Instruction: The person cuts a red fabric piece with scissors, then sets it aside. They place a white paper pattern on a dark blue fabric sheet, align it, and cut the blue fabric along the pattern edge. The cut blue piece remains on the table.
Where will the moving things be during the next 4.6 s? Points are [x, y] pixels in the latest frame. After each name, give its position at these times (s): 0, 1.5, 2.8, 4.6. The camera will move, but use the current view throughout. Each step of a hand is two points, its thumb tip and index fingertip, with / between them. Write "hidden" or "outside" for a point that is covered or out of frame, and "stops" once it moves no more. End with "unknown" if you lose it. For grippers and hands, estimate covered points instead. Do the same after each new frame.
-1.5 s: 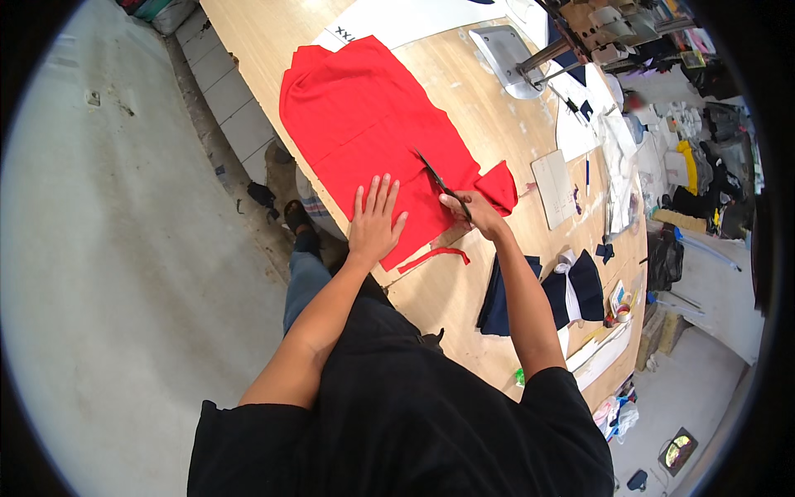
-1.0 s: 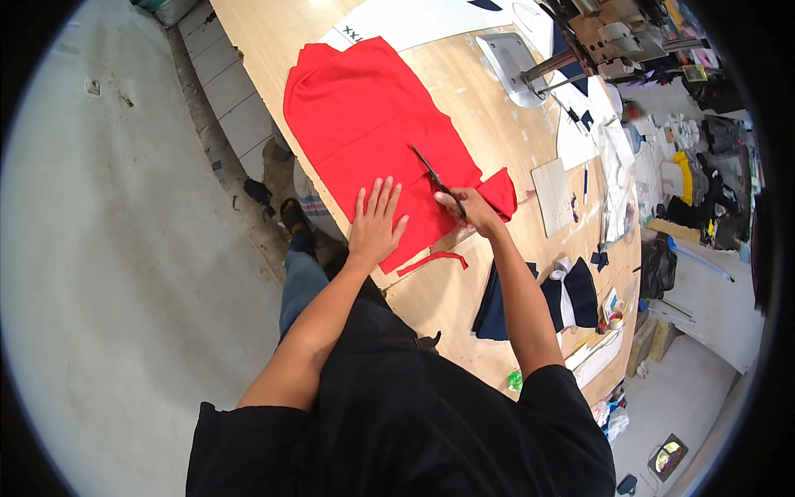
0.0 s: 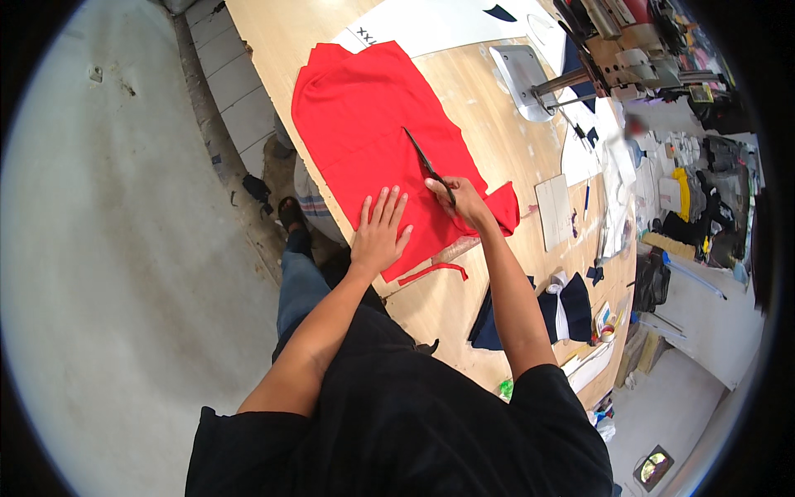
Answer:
scissors: [431, 171] [484, 261] [465, 301] [465, 301]
large red fabric piece: [373, 137] [400, 124] [398, 107] [398, 107]
small red fabric rectangle: hidden [385, 205] [365, 181] [500, 283]
thin red fabric strip: [435, 266] [435, 266] [433, 270] [447, 320]
left hand: [410, 227]/[404, 193] [365, 191]/[347, 162] [346, 183]/[347, 178] [447, 218]/[450, 219]
right hand: [427, 178]/[438, 194] [458, 273]/[476, 285] [432, 264]/[433, 267] [467, 256]/[467, 243]

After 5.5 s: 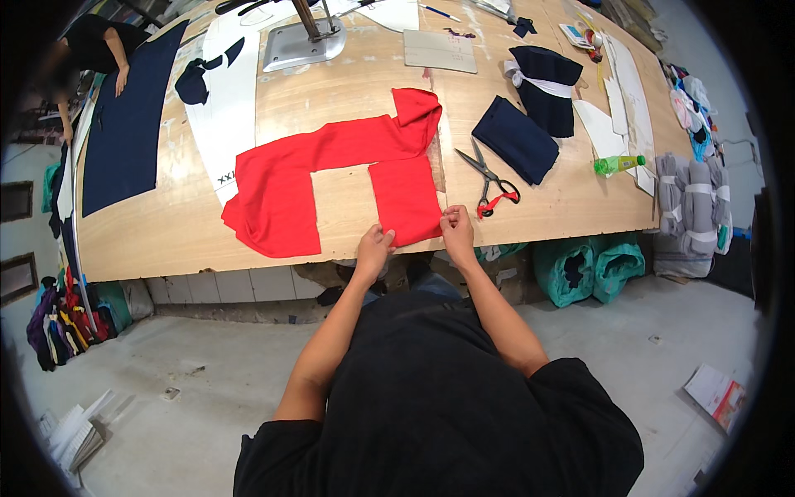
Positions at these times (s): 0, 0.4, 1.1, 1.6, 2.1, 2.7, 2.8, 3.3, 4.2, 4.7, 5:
large red fabric piece: [298, 162] [298, 162] [298, 162] [298, 162] [298, 162] [315, 197] [315, 196] [360, 195] [411, 207] stops
small red fabric rectangle: [405, 201] [405, 201] [403, 200] [393, 199] [355, 82] [308, 61] stops
left hand: [392, 228]/[391, 224] [392, 229]/[377, 228] [378, 204]/[366, 200] [522, 470]/[607, 374] outside [127, 490]/outside outside outside unknown
right hand: [441, 217]/[446, 212] [433, 220]/[447, 211] [433, 198]/[438, 189] [404, 207]/[404, 175] [361, 113]/[372, 99] [323, 221]/[322, 207] [328, 219]/[329, 206] [389, 210]/[387, 199] [445, 233]/[442, 222] stops

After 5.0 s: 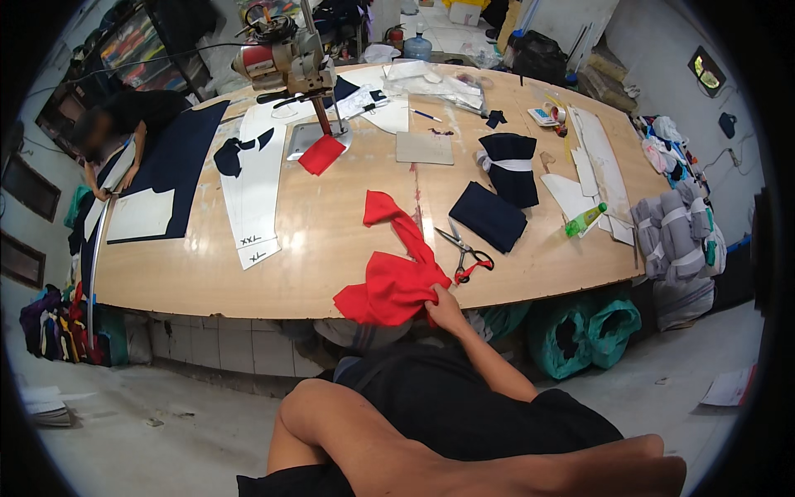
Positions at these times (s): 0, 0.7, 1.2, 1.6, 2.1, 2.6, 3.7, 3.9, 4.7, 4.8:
large red fabric piece: [397, 281] [411, 251] [401, 267] [310, 273] [165, 282] [101, 285] [74, 309] [74, 307] [94, 336] [93, 330]
right hand: [425, 300]/[430, 290] [419, 287]/[422, 267] [405, 286]/[413, 260] [302, 260]/[305, 253] [154, 273]/[156, 267] [95, 282]/[95, 275] [22, 304]/[20, 297] [20, 302]/[18, 296] [86, 287]/[88, 284] [84, 289]/[87, 287]

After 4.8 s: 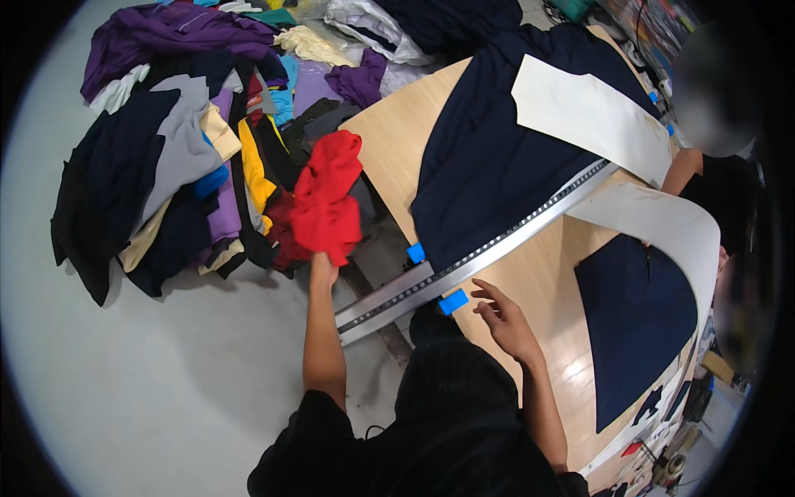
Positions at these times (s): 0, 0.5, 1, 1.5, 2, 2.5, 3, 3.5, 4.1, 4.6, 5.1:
large red fabric piece: [323, 217] [469, 263] [469, 312] [468, 309] [469, 307] [470, 308] [468, 306] [450, 291] [322, 180] stops
crumpled red fabric scrap: [335, 159] [457, 198] [454, 249] [456, 249] [459, 249] [459, 249] [459, 249] [439, 240] [312, 140] [312, 140] hidden
left hand: [319, 232]/[324, 223] [446, 274]/[448, 255] [350, 158]/[342, 156] [321, 138]/[318, 142] [300, 145]/[312, 144] [314, 147]/[315, 155] [314, 160]/[312, 159] [310, 233]/[321, 237] [402, 353]/[400, 339] [391, 357]/[400, 350] [400, 352]/[401, 348]
right hand: [479, 305]/[475, 280] [467, 249]/[463, 247] [468, 309]/[468, 299] [465, 308]/[466, 289] [469, 306]/[470, 288] [467, 305]/[472, 282] [468, 303]/[473, 278] [442, 293]/[450, 261] [369, 252]/[363, 222] outside unknown

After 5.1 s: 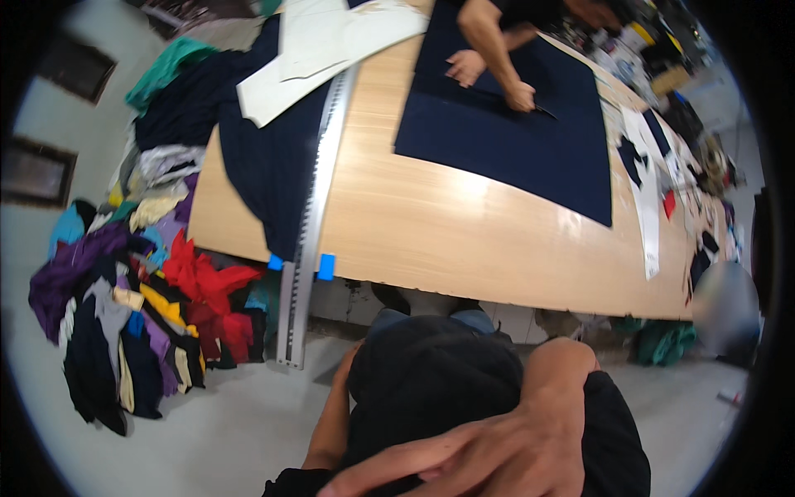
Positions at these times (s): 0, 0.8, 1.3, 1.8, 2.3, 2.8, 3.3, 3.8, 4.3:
left hand: [365, 343]/[370, 340] [462, 296]/[460, 300] [467, 247]/[468, 239] [434, 260]/[432, 245] [430, 264]/[431, 249] [448, 228]/[448, 216] [442, 142]/[428, 128] unknown

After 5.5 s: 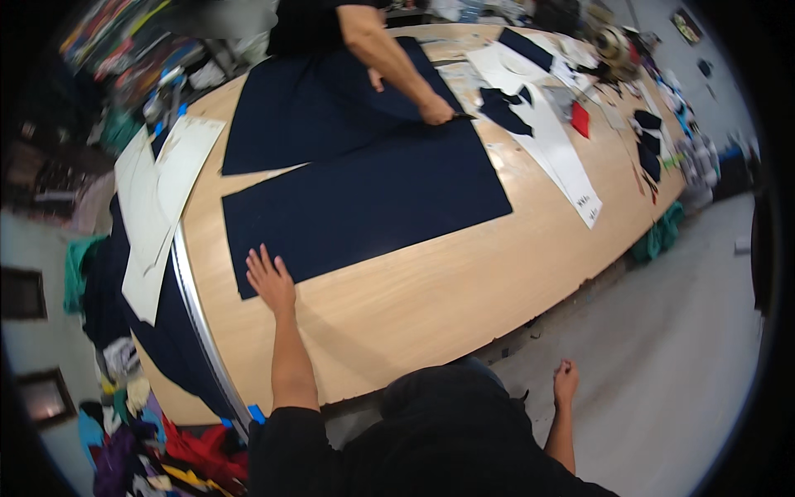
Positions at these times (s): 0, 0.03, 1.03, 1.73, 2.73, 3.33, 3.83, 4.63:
dark blue fabric panel: [373, 205] [370, 205] [346, 200] [367, 279] [368, 289] [364, 285] [363, 286] [681, 300]
left hand: [277, 260]/[261, 247] [276, 259]/[260, 246] [251, 284]/[246, 292] [269, 350]/[264, 355] [258, 340]/[256, 346] [260, 346]/[262, 349] [258, 349]/[264, 351] [677, 435]/[701, 446]
right hand: [562, 365]/[563, 361] [558, 350]/[559, 346] [502, 198]/[511, 191] [522, 265]/[529, 261] [524, 262]/[531, 261] [527, 261]/[531, 262] [516, 260]/[516, 268] [570, 340]/[566, 343]

